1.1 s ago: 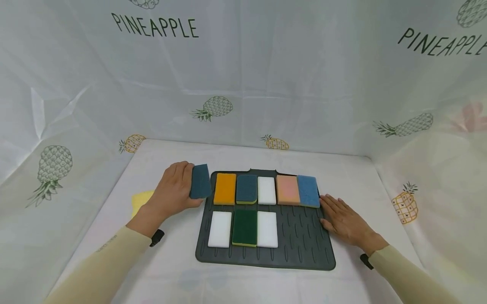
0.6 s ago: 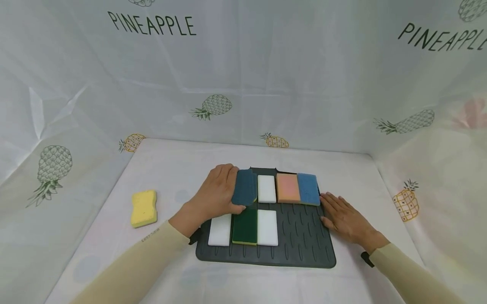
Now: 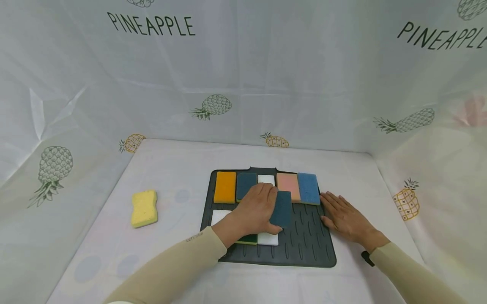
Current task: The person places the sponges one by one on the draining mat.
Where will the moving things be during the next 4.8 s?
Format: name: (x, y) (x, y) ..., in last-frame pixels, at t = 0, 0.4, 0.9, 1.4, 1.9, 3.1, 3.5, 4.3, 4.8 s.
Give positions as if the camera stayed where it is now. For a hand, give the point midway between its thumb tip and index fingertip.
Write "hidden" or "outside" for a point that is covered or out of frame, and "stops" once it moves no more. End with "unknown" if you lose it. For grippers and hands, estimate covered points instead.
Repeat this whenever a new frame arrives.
dark blue scouring sponge: (280, 209) (290, 214) (297, 219) (299, 227) (297, 226) stops
left hand: (281, 212) (291, 218) (297, 224) (299, 231) (299, 230) (297, 228) (298, 224) (262, 197) (196, 193)

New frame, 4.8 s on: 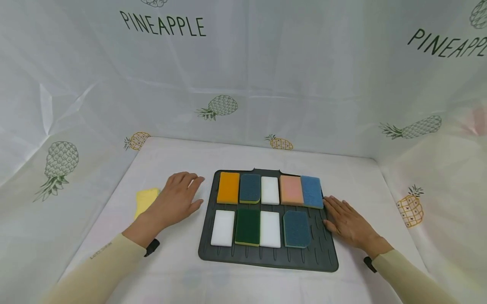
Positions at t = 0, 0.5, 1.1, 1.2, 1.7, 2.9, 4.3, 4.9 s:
yellow sponge: (148, 204) (148, 204) (148, 206) (148, 206) (148, 206) (167, 187) (292, 199) (332, 224)
left hand: (201, 193) (148, 201) (142, 204) (142, 204) (140, 208) (162, 189) (294, 201) (334, 226)

